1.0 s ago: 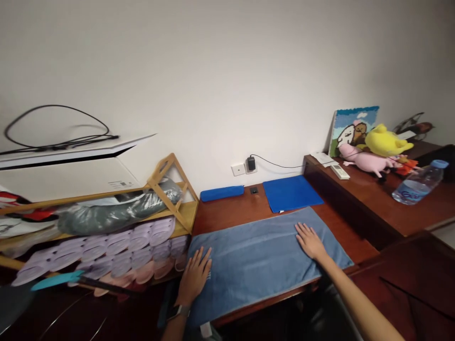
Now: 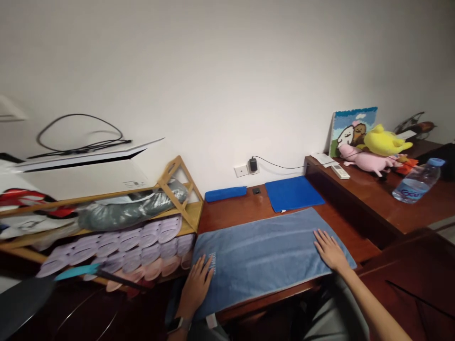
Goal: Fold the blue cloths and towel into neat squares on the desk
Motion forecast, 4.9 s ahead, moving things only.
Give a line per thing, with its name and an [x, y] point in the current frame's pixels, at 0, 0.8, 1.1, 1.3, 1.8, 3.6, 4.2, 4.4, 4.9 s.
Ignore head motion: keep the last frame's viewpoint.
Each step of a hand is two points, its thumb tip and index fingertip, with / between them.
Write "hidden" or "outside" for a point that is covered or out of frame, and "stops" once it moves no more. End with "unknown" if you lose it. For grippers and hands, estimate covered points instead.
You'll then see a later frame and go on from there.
grey-blue towel: [264, 259] [264, 259] [264, 259] [264, 259] [264, 259] [279, 246] [245, 269] [204, 288] [190, 288]
left hand: [211, 270]/[212, 257] [211, 270]/[213, 256] [211, 277]/[211, 262] [210, 279]/[211, 264] [210, 273]/[211, 262] [358, 267]/[363, 263] [293, 267]/[289, 263] [230, 284]/[228, 287] [186, 326]/[192, 325]
right hand: [317, 243]/[315, 232] [310, 238]/[308, 227] [291, 241]/[289, 230] [296, 242]/[294, 230] [304, 225]/[301, 217] [317, 208]/[313, 208] [278, 194]/[276, 195] [231, 206]/[231, 208] [205, 240]/[200, 239]

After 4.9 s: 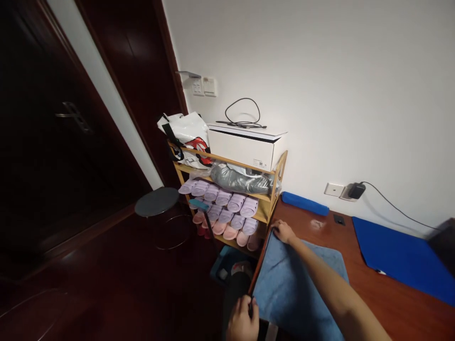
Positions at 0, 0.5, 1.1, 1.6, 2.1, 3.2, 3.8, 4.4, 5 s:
grey-blue towel: [299, 289] [303, 299] hidden hidden outside [373, 316] [370, 322] [368, 321] [357, 306]
left hand: [250, 302]/[253, 305] [251, 305]/[257, 304] [287, 252]/[287, 246] [330, 245]/[311, 228] [311, 231]/[311, 231] [332, 309]/[330, 288] [321, 289]/[322, 272] [309, 282]/[308, 267] [307, 249]/[307, 238]
right hand: [275, 232]/[270, 228] [278, 227]/[274, 227] [448, 258]/[420, 246] outside [379, 254]/[371, 245] [358, 291]/[353, 271] [354, 293]/[352, 276] [361, 278]/[363, 266] [358, 276]/[361, 264]

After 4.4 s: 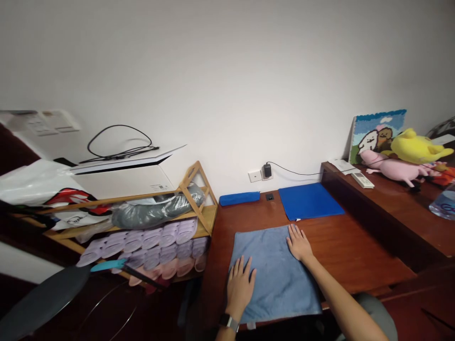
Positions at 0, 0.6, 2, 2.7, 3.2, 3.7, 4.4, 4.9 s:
grey-blue towel: [273, 273] [265, 267] stops
left hand: [252, 269]/[250, 256] [249, 241]/[248, 231] [279, 260]/[279, 245] [251, 267]/[251, 252] [238, 305]/[234, 283] [254, 299]/[250, 276] [247, 308]/[248, 285] [231, 317]/[231, 297]
right hand: [288, 238]/[289, 227] [287, 237]/[288, 226] [288, 251]/[289, 237] [286, 260]/[287, 245] [289, 274]/[289, 255] [289, 282]/[290, 262] [291, 295]/[291, 272] [291, 267]/[289, 252]

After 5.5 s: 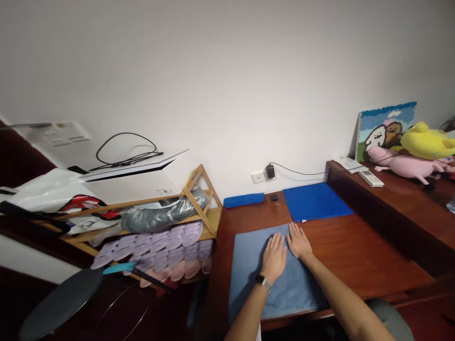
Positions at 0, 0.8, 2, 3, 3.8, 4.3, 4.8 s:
grey-blue towel: [270, 270] [270, 270] [270, 270] [270, 270] [275, 276] [320, 275] [315, 179]
left hand: [284, 249]/[284, 237] [242, 245]/[240, 235] [265, 283]/[264, 264] [240, 331]/[241, 307] [222, 285]/[223, 280] [260, 218]/[259, 219] [285, 176]/[286, 176]
right hand: [288, 236]/[290, 225] [289, 239]/[292, 228] [300, 278]/[299, 259] [308, 308]/[302, 284] [337, 273]/[329, 267] [367, 212]/[358, 210] [354, 165]/[350, 164]

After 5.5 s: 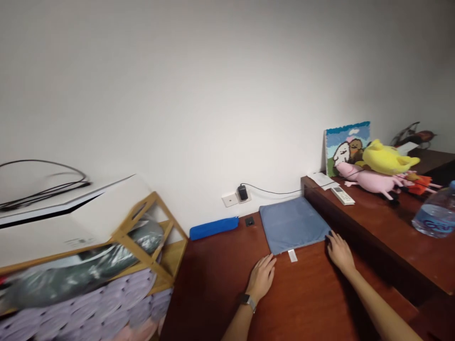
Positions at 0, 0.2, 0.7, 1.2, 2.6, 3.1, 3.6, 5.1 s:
bright blue cloth: [213, 228] [213, 228] [213, 228] [212, 234] [236, 297] stops
left hand: [267, 268]/[275, 260] [228, 284]/[232, 275] [206, 295]/[210, 285] [207, 297]/[211, 286] unknown
right hand: [329, 244]/[324, 238] [308, 255]/[304, 251] [242, 245]/[238, 241] [235, 234]/[236, 233] [271, 314]/[274, 307] [270, 316]/[273, 308] stops

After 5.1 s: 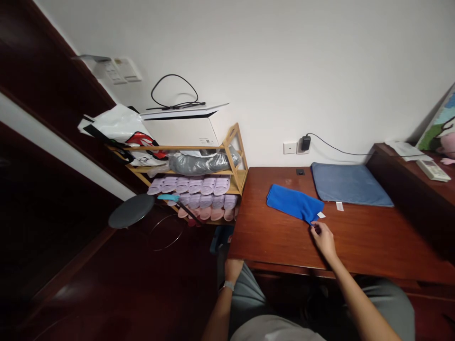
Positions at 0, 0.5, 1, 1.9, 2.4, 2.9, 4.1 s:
bright blue cloth: [294, 204] [293, 202] [302, 213] [299, 228] [297, 235] [296, 234] [320, 174]
right hand: [312, 225]/[311, 224] [314, 224]/[313, 223] [336, 228]/[335, 228] unknown

